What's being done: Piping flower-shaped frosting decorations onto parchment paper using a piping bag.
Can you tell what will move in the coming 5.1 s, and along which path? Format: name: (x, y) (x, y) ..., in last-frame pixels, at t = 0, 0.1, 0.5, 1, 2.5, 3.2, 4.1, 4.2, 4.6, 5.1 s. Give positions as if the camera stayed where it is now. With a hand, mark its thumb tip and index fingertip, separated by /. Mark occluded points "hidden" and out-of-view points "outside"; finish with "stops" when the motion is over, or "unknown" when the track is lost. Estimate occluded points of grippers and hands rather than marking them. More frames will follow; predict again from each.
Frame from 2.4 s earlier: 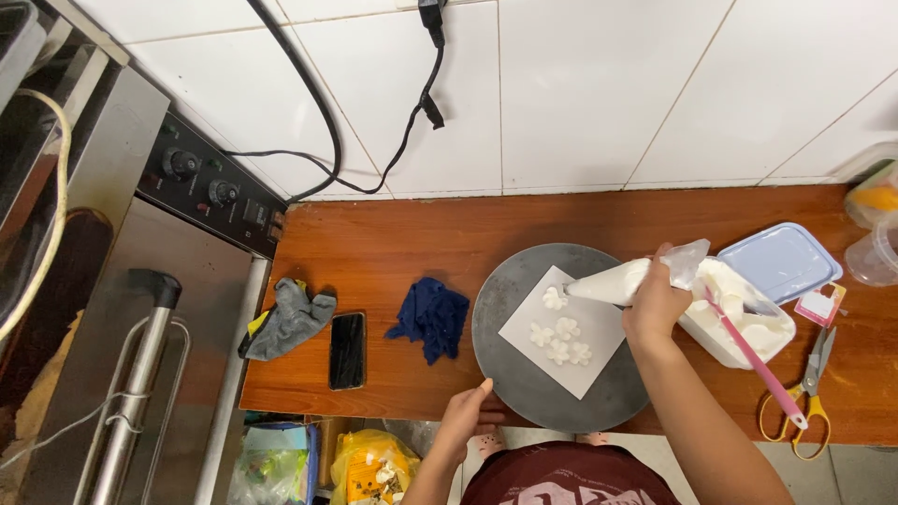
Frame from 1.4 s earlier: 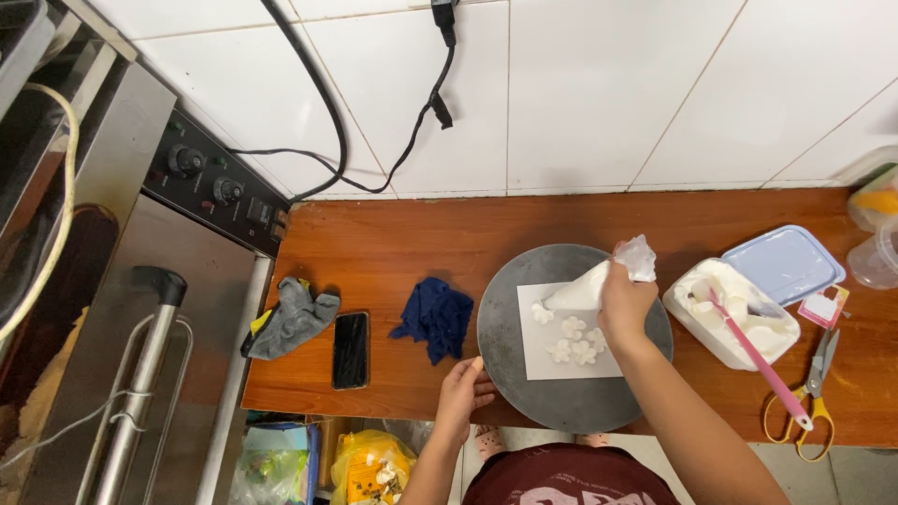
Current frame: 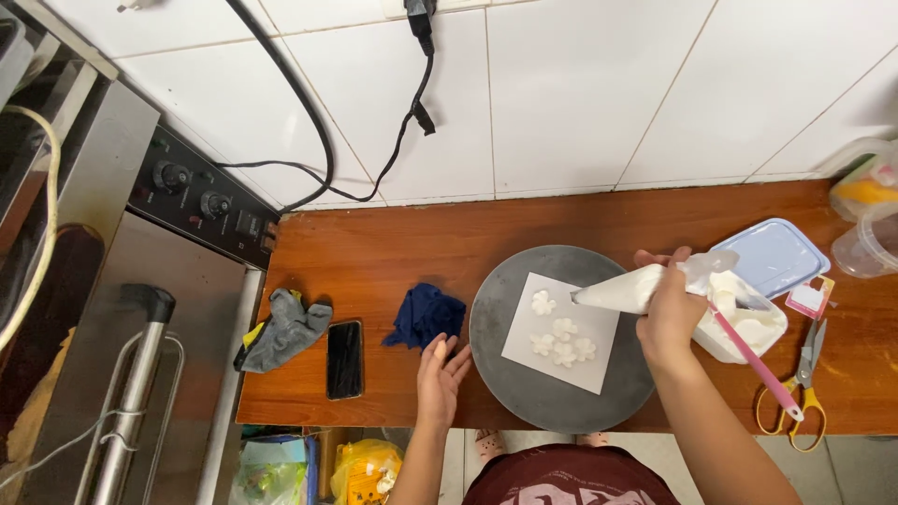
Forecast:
piping bag of white frosting: (648, 288) (654, 288) (660, 301) (633, 318) (625, 326) (639, 332) (648, 317) (649, 317) (653, 317) (657, 316)
left hand: (436, 348)/(444, 335) (438, 349)/(443, 334) (465, 358)/(491, 370) (464, 358)/(480, 356) (464, 355)/(478, 353) (467, 361)/(483, 369) (468, 349)/(475, 347) (469, 349)/(476, 348) (469, 353)/(478, 355) (473, 363)/(484, 372)
right hand: (686, 251)/(664, 259) (698, 250)/(668, 261) (682, 255)/(668, 266) (636, 295)/(637, 282) (629, 291)/(626, 292) (661, 290)/(651, 298) (667, 275)/(667, 278) (667, 276)/(667, 278) (677, 276)/(671, 281) (692, 277)/(680, 286)

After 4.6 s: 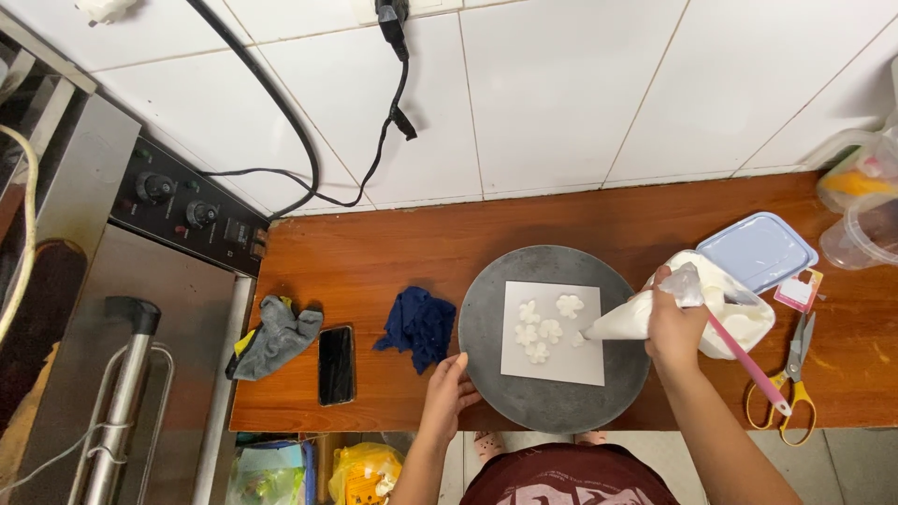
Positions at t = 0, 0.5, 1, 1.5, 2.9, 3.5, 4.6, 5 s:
piping bag of white frosting: (643, 313) (647, 312) (654, 310) (646, 299) (644, 291) (622, 279) (614, 281) (613, 272)
left hand: (461, 355)/(471, 357) (466, 365)/(477, 374) (465, 363)/(475, 366) (462, 353)/(468, 351) (462, 364)/(476, 371) (458, 353)/(468, 350) (467, 372)/(478, 377) (469, 371)/(482, 382)
right hand: (665, 272)/(660, 276) (679, 272)/(669, 281) (690, 275)/(686, 278) (675, 262)/(667, 269) (671, 265)/(673, 256) (648, 245)/(644, 246) (645, 248)/(637, 252) (639, 239)/(638, 235)

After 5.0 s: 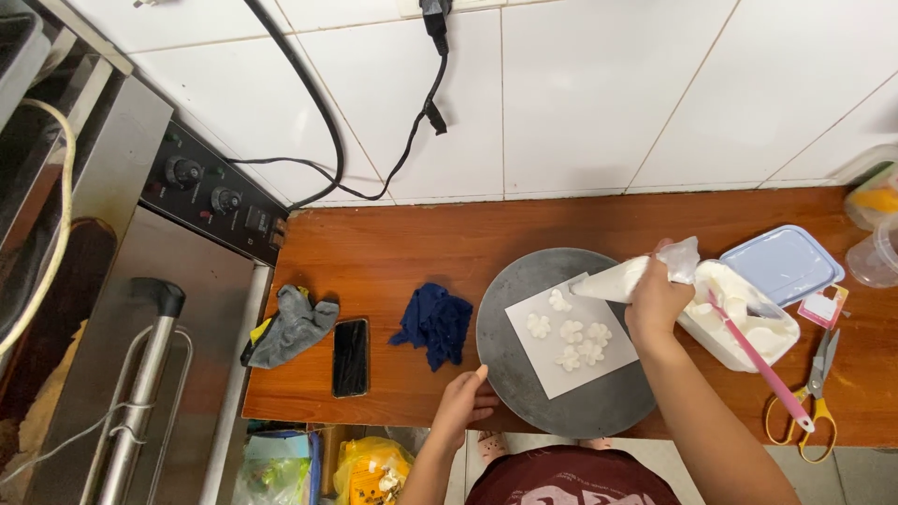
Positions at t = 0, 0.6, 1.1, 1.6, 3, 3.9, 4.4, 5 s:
piping bag of white frosting: (633, 279) (608, 280) (606, 282) (606, 289) (591, 303) (603, 311) (699, 305) (678, 304)
left hand: (481, 370)/(493, 382) (473, 355)/(484, 356) (475, 362)/(486, 363) (485, 374)/(494, 380) (479, 361)/(489, 360) (482, 361)/(493, 364) (456, 344)/(460, 328) (488, 367)/(503, 371)
right hand: (662, 247)/(661, 243) (629, 247)/(628, 243) (628, 255)/(630, 245) (631, 260)/(628, 255) (613, 269)/(612, 266) (627, 289)/(631, 277) (770, 279)/(723, 282) (714, 270)/(697, 277)

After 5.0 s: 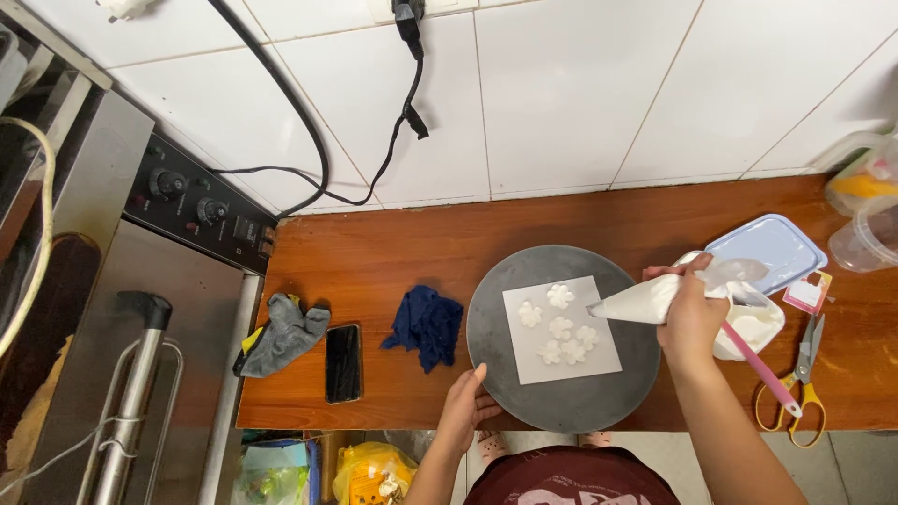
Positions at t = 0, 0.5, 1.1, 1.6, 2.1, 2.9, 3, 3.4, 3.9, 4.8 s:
piping bag of white frosting: (662, 297) (646, 310) (632, 316) (633, 320) (644, 325) (657, 320) (657, 319) (654, 316) (661, 318) (665, 307)
left hand: (479, 368)/(494, 371) (476, 367)/(487, 367) (470, 359)/(481, 354) (470, 358)/(482, 355) (469, 360)/(480, 357) (464, 355)/(471, 351) (467, 355)/(472, 350) (468, 357)/(473, 352) (469, 362)/(475, 360) (472, 364)/(478, 364)
right hand: (695, 263)/(679, 270) (656, 272)/(659, 268) (639, 290)/(638, 281) (642, 296)/(640, 284) (668, 283)/(660, 287) (686, 287)/(685, 282) (688, 278)/(674, 284) (686, 273)/(672, 281) (699, 280)/(685, 285) (701, 285)/(703, 276)

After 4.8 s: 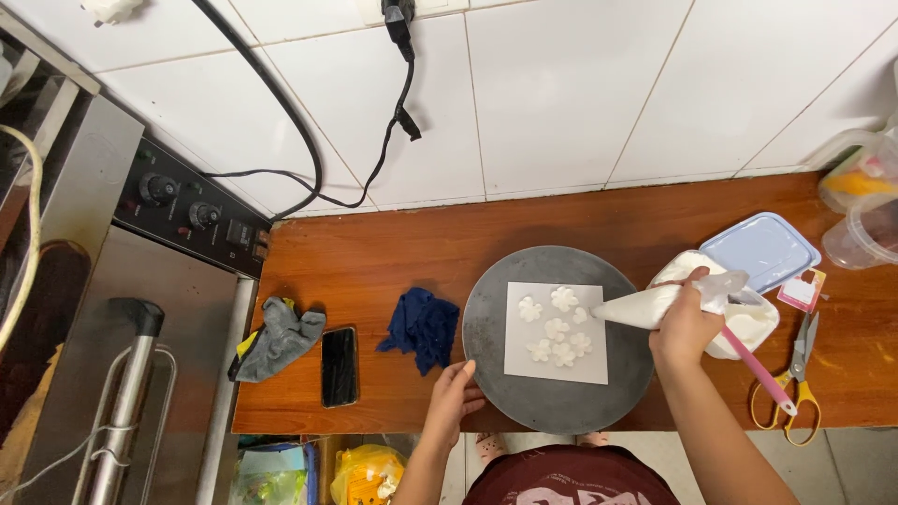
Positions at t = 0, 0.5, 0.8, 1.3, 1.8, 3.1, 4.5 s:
piping bag of white frosting: (661, 304) (650, 295) (649, 295) (646, 291) (642, 288) (610, 275) (583, 285)
left hand: (469, 364)/(475, 364) (465, 357)/(471, 353) (467, 361)/(472, 357) (474, 374)/(483, 378) (491, 393)/(500, 407) (477, 377)/(480, 375) (467, 360)/(473, 355)
right hand: (695, 282)/(697, 273) (680, 271)/(676, 264) (680, 272)/(678, 262) (677, 270)/(680, 259) (672, 271)/(676, 253) (634, 246)/(632, 239) (604, 250)/(598, 250)

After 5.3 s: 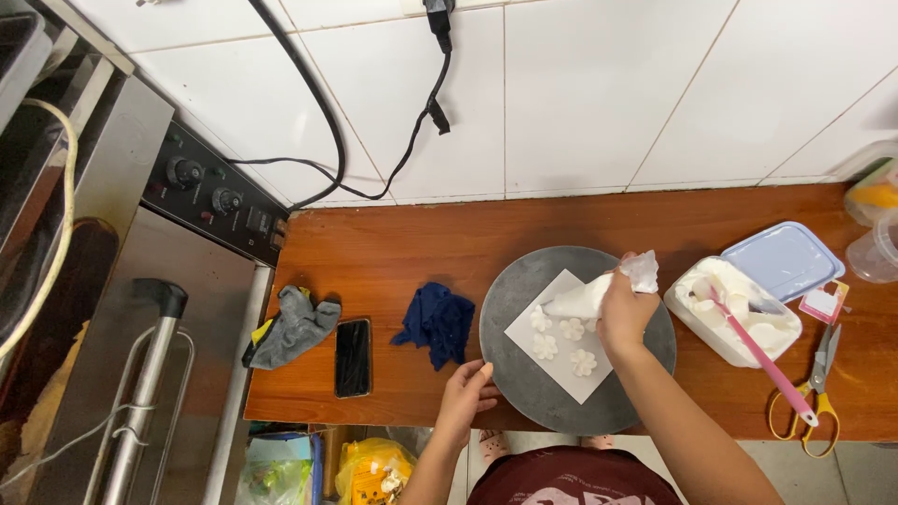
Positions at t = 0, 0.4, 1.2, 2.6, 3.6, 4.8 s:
piping bag of white frosting: (598, 295) (608, 306) (597, 318) (680, 319) (633, 327) (589, 341)
left hand: (487, 367)/(489, 366) (495, 388)/(501, 390) (487, 369)/(494, 371) (456, 347)/(461, 338) (487, 369)/(499, 371) (470, 361)/(479, 352)
right hand: (623, 266)/(622, 258) (638, 272)/(640, 266) (618, 278)/(612, 281) (729, 278)/(700, 290) (644, 280)/(640, 293) (586, 303)/(578, 323)

